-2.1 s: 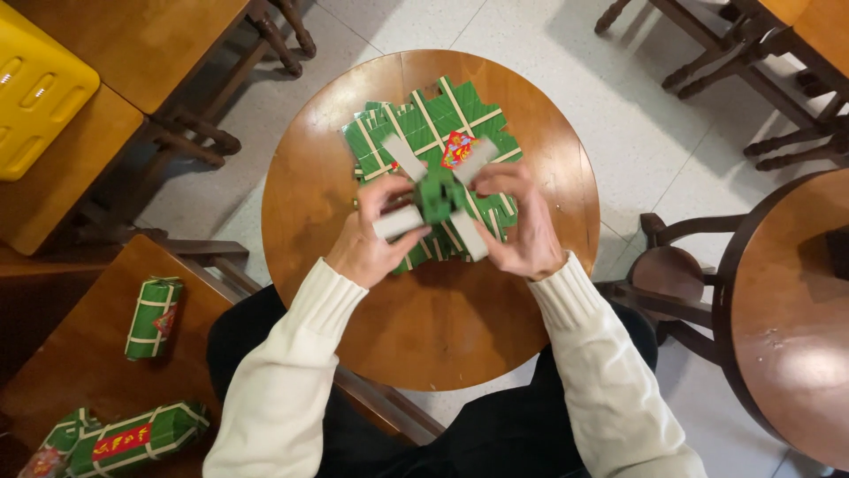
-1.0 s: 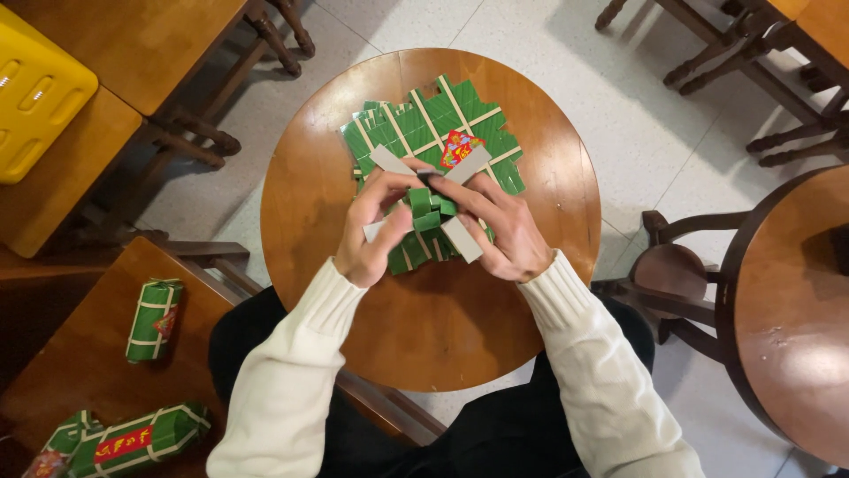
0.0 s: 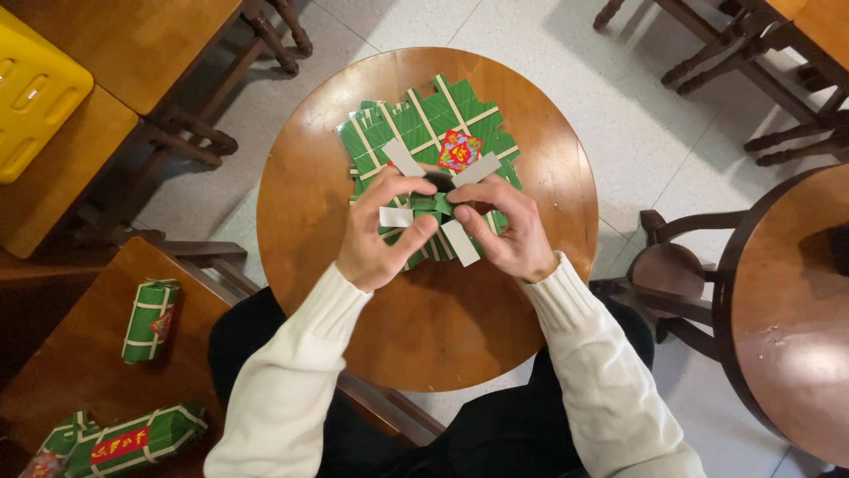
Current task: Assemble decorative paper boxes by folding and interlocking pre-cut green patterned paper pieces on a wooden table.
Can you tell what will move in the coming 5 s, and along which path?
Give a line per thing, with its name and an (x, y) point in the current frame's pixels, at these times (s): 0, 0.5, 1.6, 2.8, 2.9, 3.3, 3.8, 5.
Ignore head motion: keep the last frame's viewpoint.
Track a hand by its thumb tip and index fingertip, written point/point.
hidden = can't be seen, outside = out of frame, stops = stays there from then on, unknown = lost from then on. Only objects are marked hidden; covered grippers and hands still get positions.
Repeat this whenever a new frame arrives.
left hand: (436, 220)/(435, 188) (444, 227)/(432, 193) (452, 235)/(417, 195) (442, 233)/(426, 194) (435, 233)/(417, 195) (436, 231)/(414, 218) (441, 233)/(419, 214) (420, 231)/(408, 198)
right hand: (458, 210)/(451, 194) (458, 210)/(455, 199) (449, 235)/(441, 210) (452, 224)/(439, 195) (448, 226)/(433, 199) (436, 220)/(435, 192) (440, 225)/(427, 215) (437, 228)/(424, 216)

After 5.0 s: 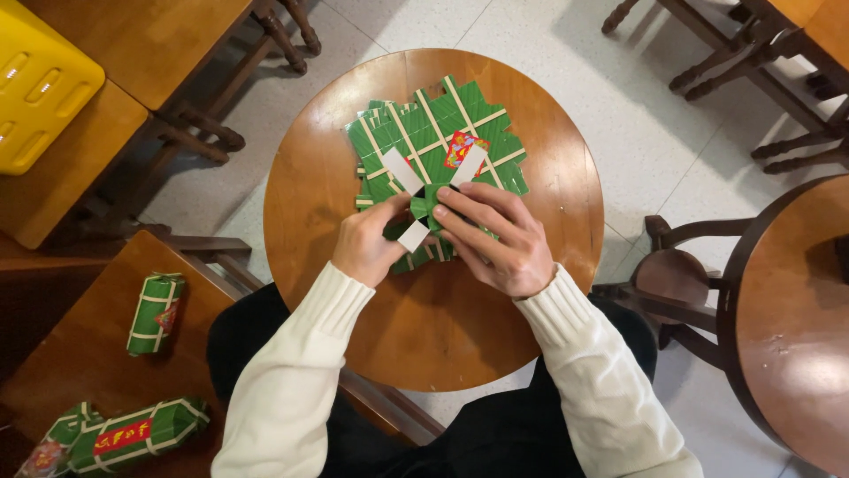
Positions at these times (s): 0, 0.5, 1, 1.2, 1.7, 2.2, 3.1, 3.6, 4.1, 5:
green cylindrical paper box with striped tabs: (428, 207) (428, 209) (431, 210) (436, 208) (441, 209) (440, 206) (445, 207) stops
left hand: (427, 229)/(416, 196) (426, 224)/(414, 209) (458, 237)/(436, 187) (459, 243)/(434, 177) (436, 205)/(437, 193) (440, 205)/(438, 179) (441, 216)/(443, 209) (445, 203)/(444, 180) (439, 198)/(437, 170) (457, 224)/(437, 174)
right hand: (446, 226)/(434, 213) (445, 226)/(433, 213) (453, 227)/(439, 216) (461, 225)/(448, 212) (463, 219)/(466, 185) (455, 212)/(461, 199) (457, 218)/(457, 197) (456, 218)/(460, 194) (455, 214)/(459, 193) (461, 216)/(467, 193)

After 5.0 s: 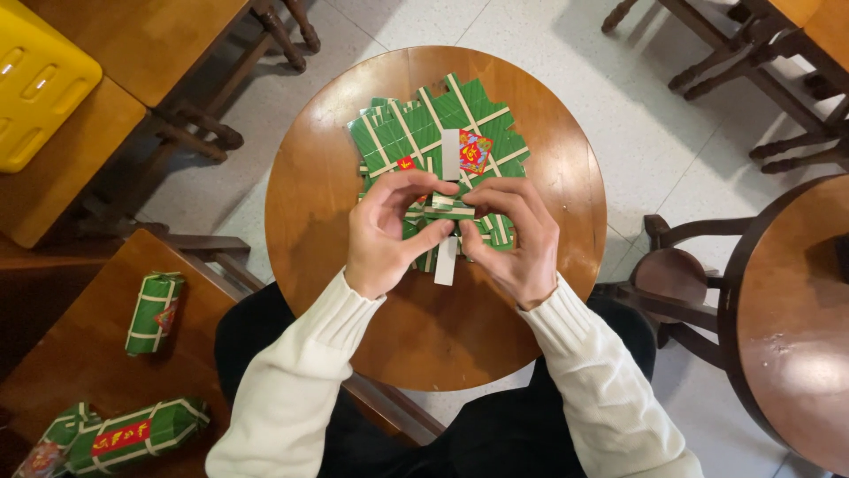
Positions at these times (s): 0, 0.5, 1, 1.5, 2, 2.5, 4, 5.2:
green cylindrical paper box with striped tabs: (447, 210) (452, 212) (452, 212) (455, 215) (455, 216) (454, 220) (451, 217) (513, 215)
left hand: (458, 227)/(438, 177) (457, 223)/(447, 191) (454, 217)/(445, 194) (454, 218)/(443, 185) (459, 227)/(451, 205) (455, 231)/(451, 211) (450, 225)/(447, 207) (443, 206)/(462, 193)
right hand: (462, 219)/(468, 196) (464, 220)/(472, 199) (465, 221)/(473, 199) (467, 223)/(474, 203) (462, 231)/(468, 192) (470, 232)/(467, 205) (466, 227)/(465, 197) (590, 197)/(586, 193)

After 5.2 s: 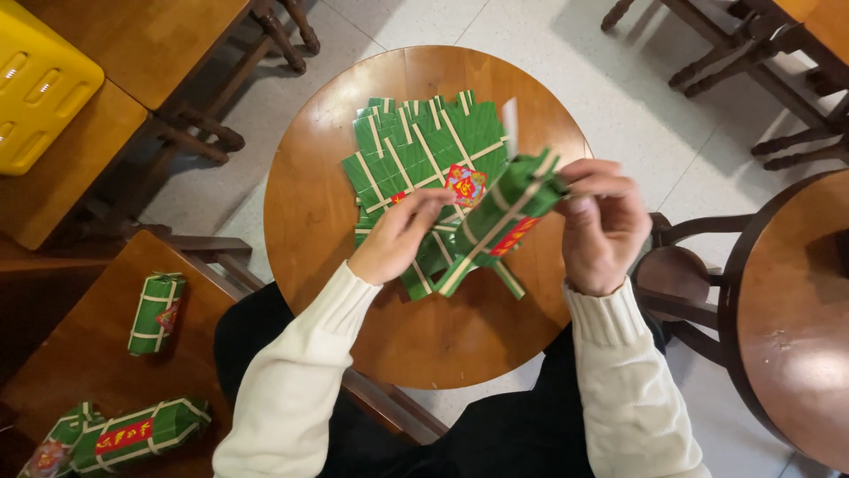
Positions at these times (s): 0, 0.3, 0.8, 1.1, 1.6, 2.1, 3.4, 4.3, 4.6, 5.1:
green cylindrical paper box with striped tabs: (504, 212) (521, 182) (456, 200) (461, 206) (465, 206) (466, 203) (455, 165) (454, 143) (452, 140) (456, 136)
left hand: (436, 205)/(455, 191) (396, 184)/(442, 173) (433, 211)/(431, 175) (443, 217)/(443, 189) (450, 214)/(450, 186) (449, 214)/(450, 186) (452, 200)/(443, 198) (440, 194)/(437, 200) (439, 197)/(436, 204) (446, 200)/(445, 204)
right hand: (580, 193)/(577, 189) (611, 180)/(611, 178) (489, 201)/(489, 186) (502, 209)/(493, 189) (482, 203)/(488, 191) (488, 205)/(489, 195) (455, 214)/(464, 212) (463, 204)/(467, 202) (467, 202)/(471, 203) (476, 199)/(479, 201)

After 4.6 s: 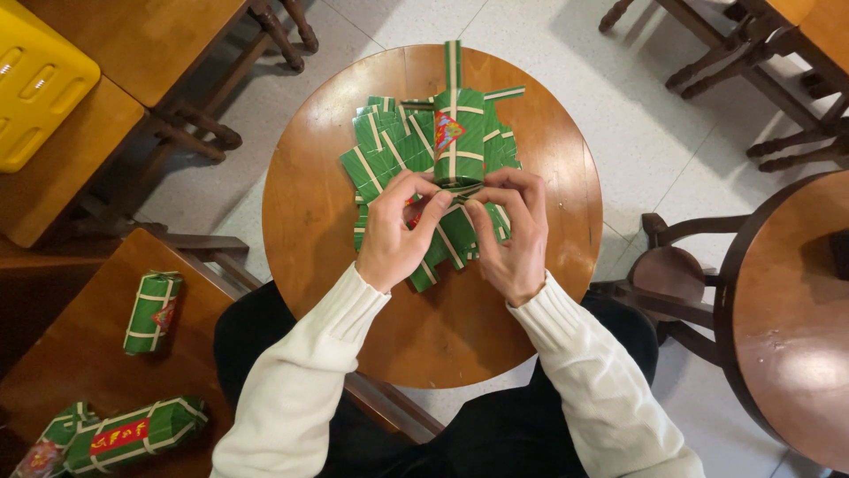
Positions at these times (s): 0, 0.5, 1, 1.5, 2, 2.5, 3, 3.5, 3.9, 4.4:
green cylindrical paper box with striped tabs: (459, 138) (463, 133) (464, 133) (420, 143) (417, 165) (456, 206) (456, 236) (451, 237) (453, 239) (451, 229)
left hand: (444, 194)/(441, 201) (452, 197)/(451, 202) (462, 204)/(457, 206) (432, 184)/(409, 145) (433, 206)/(418, 175) (458, 234)/(450, 173) (481, 249)/(473, 202) (477, 251)/(464, 208) (481, 256)/(467, 208) (478, 265)/(462, 185)
right hand: (473, 200)/(477, 200) (482, 197)/(485, 199) (488, 198)/(492, 198) (459, 213)/(471, 189) (461, 207)/(475, 184) (496, 206)/(496, 186) (478, 237)/(474, 209) (471, 245)/(459, 225) (472, 250)/(462, 228) (492, 229)/(483, 198)

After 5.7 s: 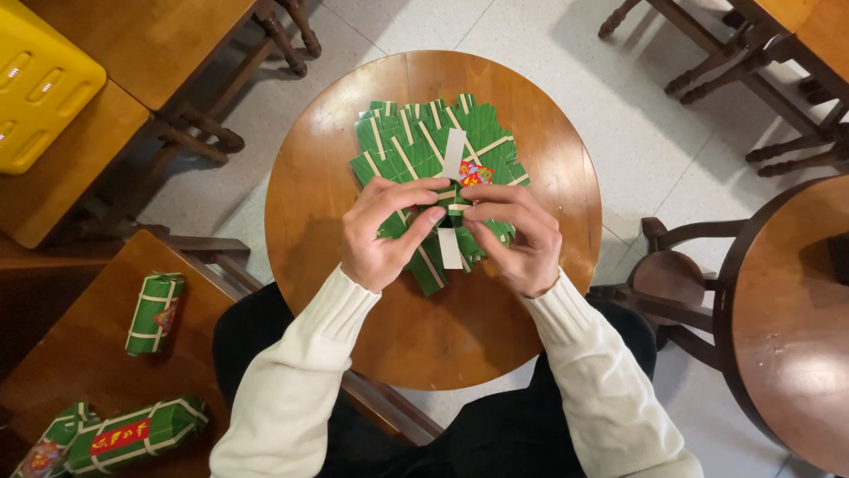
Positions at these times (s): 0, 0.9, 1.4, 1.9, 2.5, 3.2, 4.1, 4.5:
left hand: (442, 209)/(439, 198) (439, 209)/(441, 197) (450, 217)/(446, 208) (449, 221)/(449, 232) (449, 219)/(448, 230) (455, 222)/(452, 229) (446, 221)/(448, 226) (451, 238)/(446, 189)
right hand: (463, 220)/(465, 212) (457, 226)/(459, 219) (467, 219)/(465, 213) (474, 208)/(475, 214) (475, 216)/(475, 223) (478, 218)/(473, 231) (457, 235)/(474, 200) (460, 230)/(461, 224)

